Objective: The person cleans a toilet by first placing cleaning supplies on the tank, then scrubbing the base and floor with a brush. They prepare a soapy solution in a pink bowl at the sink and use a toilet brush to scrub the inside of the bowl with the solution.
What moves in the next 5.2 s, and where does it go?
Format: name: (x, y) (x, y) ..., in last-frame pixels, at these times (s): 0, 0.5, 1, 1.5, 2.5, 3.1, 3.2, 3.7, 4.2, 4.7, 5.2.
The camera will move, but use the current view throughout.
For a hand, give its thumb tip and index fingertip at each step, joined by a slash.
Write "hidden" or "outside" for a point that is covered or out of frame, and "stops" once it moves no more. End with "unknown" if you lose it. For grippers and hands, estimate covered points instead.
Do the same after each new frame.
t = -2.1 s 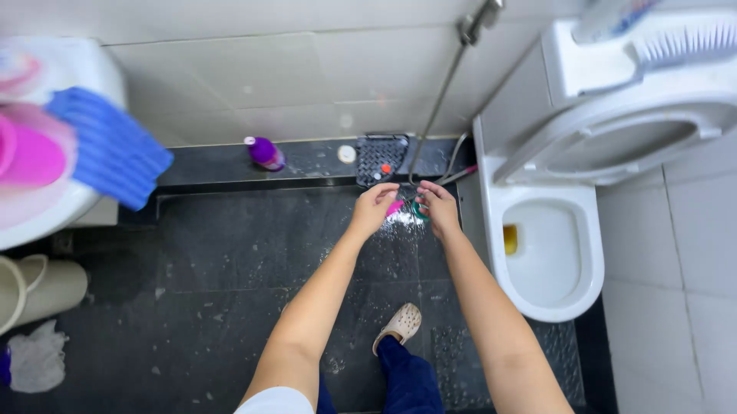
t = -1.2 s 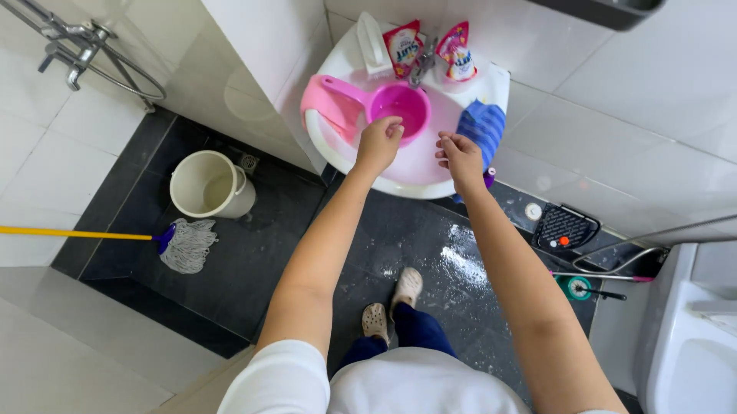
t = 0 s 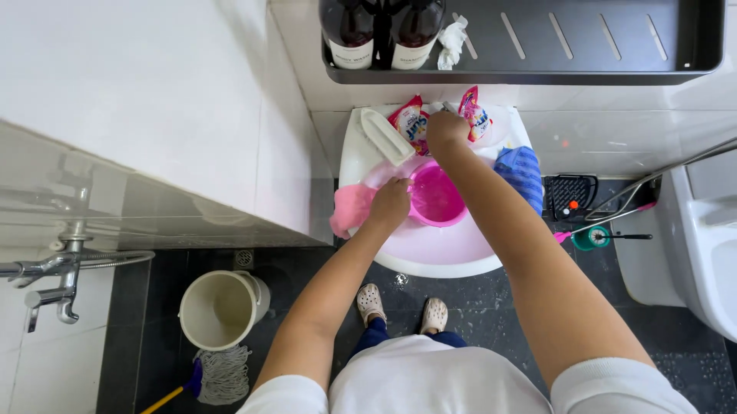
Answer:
pink plastic water dipper: (435, 193) (446, 210) stops
pink Surf detergent sachet: (411, 123) (411, 123) (418, 146) (426, 188) (433, 184) (423, 183) (424, 190) (424, 178) (438, 171) (439, 174) (445, 169)
chrome faucet lever: (443, 109) (457, 117) (479, 130) stops
left hand: (410, 193)/(411, 183) (411, 171)/(410, 163) (436, 178)/(447, 145) (420, 186)/(417, 186) (423, 176)/(420, 179) (423, 171)/(425, 165) (417, 168)/(421, 164) (411, 164)/(411, 159) (424, 175)/(421, 161) (417, 168)/(415, 166) (415, 156)/(410, 155)
right hand: (439, 128)/(439, 128) (433, 129)/(435, 128) (451, 164)/(454, 150) (448, 190)/(445, 189) (446, 176)/(444, 171) (427, 171)/(431, 170) (428, 167)/(430, 163) (434, 182)/(434, 173) (444, 172)/(436, 173) (449, 181)/(450, 172) (461, 162)/(460, 166)

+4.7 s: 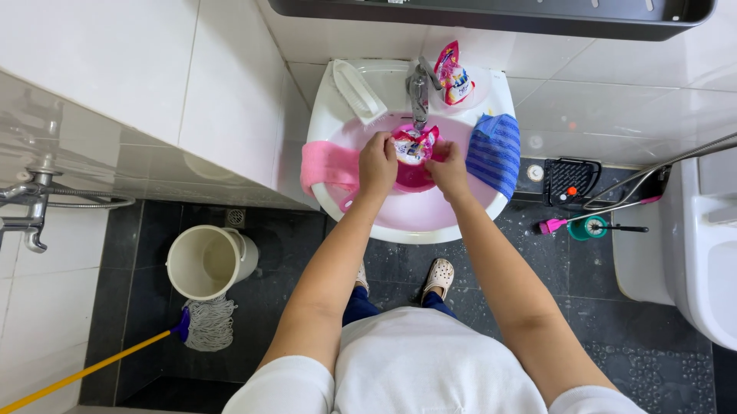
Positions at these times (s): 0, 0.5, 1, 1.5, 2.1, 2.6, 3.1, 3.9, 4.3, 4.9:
pink Surf detergent sachet: (412, 145) (414, 140) (396, 83) (398, 91) stops
pink Surf detergent sachet: (451, 75) (451, 75) (451, 75) (458, 105) (460, 143) (429, 169) (437, 176) (422, 157) (392, 114) (378, 92)
left hand: (392, 138)/(391, 136) (390, 125)/(386, 124) (389, 89)/(362, 64) (429, 134)/(427, 131) (439, 134)/(435, 131) (419, 148)/(420, 150) (434, 154)/(438, 150) (415, 145)/(412, 146) (379, 101)/(378, 102) (417, 169)/(415, 168)
right hand: (431, 155)/(435, 145) (444, 134)/(442, 139) (471, 113)/(477, 108) (456, 107)/(462, 102) (454, 147)/(460, 143) (453, 150)/(453, 147) (447, 160)/(447, 157) (437, 171)/(432, 169) (412, 197)/(412, 195) (423, 163)/(408, 164)

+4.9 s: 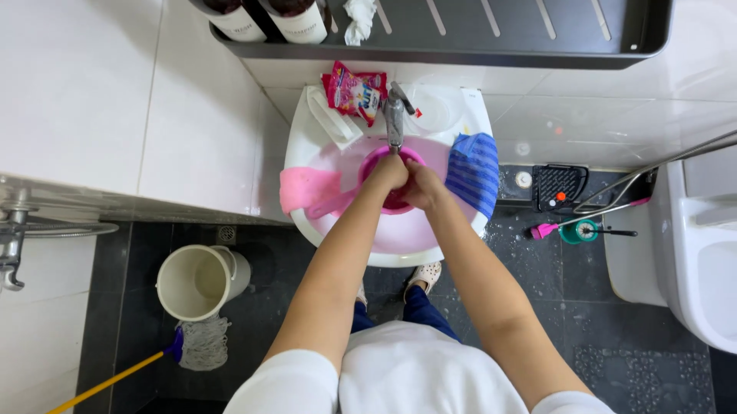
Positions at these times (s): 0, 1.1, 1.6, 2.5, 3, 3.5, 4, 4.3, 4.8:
pink Surf detergent sachet: (352, 93) (352, 93) (352, 93) (352, 93) (352, 93) (383, 102) (413, 179) (442, 197) (462, 197)
left hand: (402, 168)/(400, 167) (406, 169)/(410, 162) (417, 175)/(417, 159) (405, 122)/(408, 113) (346, 91)/(332, 86) (369, 92)/(369, 87) (405, 159)/(410, 155) (436, 184)/(436, 187) (482, 181)/(472, 184)
right hand: (406, 163)/(392, 163) (415, 168)/(411, 172) (414, 161)/(397, 169) (423, 106)/(424, 103) (411, 107)/(412, 109) (394, 87)/(407, 54) (422, 166)/(422, 163) (452, 188)/(455, 186) (475, 187)/(484, 184)

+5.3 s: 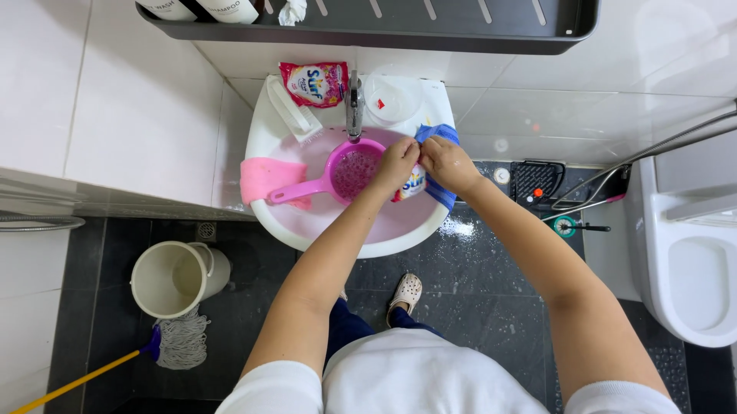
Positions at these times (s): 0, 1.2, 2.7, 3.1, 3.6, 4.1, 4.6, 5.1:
pink Surf detergent sachet: (411, 181) hidden (516, 188) (524, 198) (659, 217) (720, 196) outside outside
left hand: (416, 145)/(418, 152) (409, 134)/(406, 137) (544, 167)/(537, 166) (560, 169)/(557, 175) (679, 199)/(669, 200) outside outside outside
right hand: (418, 156)/(424, 152) (413, 132)/(413, 142) (533, 172)/(540, 177) (551, 185)/(564, 186) (678, 208)/(673, 205) outside/(736, 179) outside outside

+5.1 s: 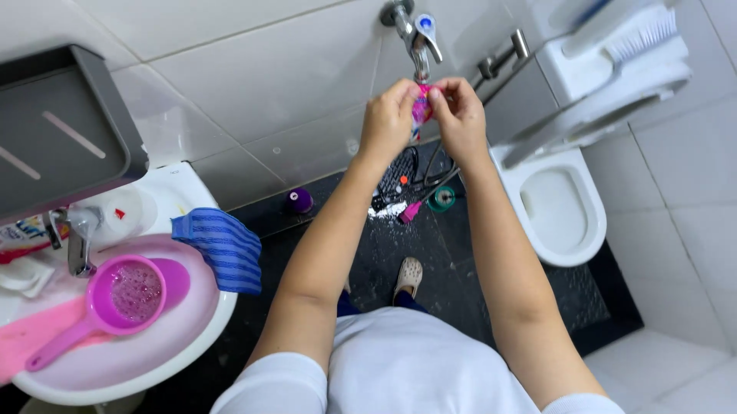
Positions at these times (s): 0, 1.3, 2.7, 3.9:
pink Surf detergent sachet: (420, 109) (501, 127) (278, 232) (125, 237)
left hand: (415, 83)/(415, 86) (498, 130)/(495, 128) (261, 187)/(264, 182) (106, 245)/(102, 240)
right hand: (438, 85)/(435, 85) (498, 128)/(495, 137) (270, 201)/(271, 191) (133, 219)/(132, 227)

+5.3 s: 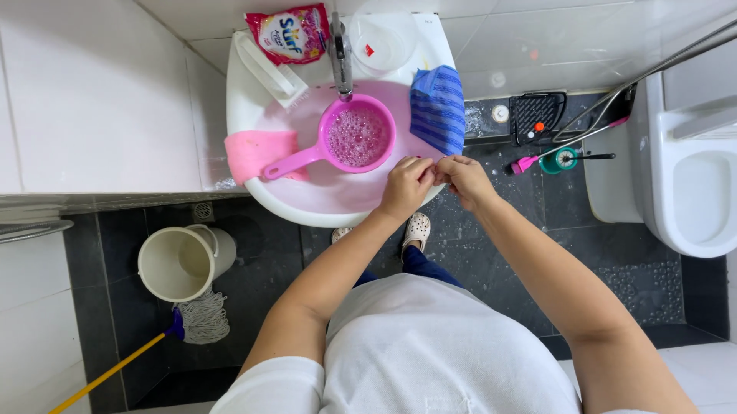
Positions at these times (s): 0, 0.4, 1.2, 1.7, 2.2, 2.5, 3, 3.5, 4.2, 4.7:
pink Surf detergent sachet: (435, 170) (427, 162) (423, 150) (424, 140) (426, 130) (428, 128) (422, 127) (413, 109) (379, 109) (391, 116)
left hand: (432, 170)/(433, 165) (420, 162)/(422, 161) (420, 148)/(418, 145) (429, 141)/(428, 135) (422, 115)/(421, 116) (439, 135)/(433, 117) (430, 123)/(426, 115) (416, 105)/(416, 98) (380, 93)/(374, 87) (396, 107)/(381, 78)
right hand: (440, 167)/(440, 168) (421, 159)/(427, 163) (434, 146)/(431, 142) (432, 148)/(437, 143) (437, 135)/(441, 131) (442, 116)/(438, 111) (431, 109)/(430, 104) (438, 73)/(437, 73) (438, 41)/(430, 34) (405, 105)/(409, 104)

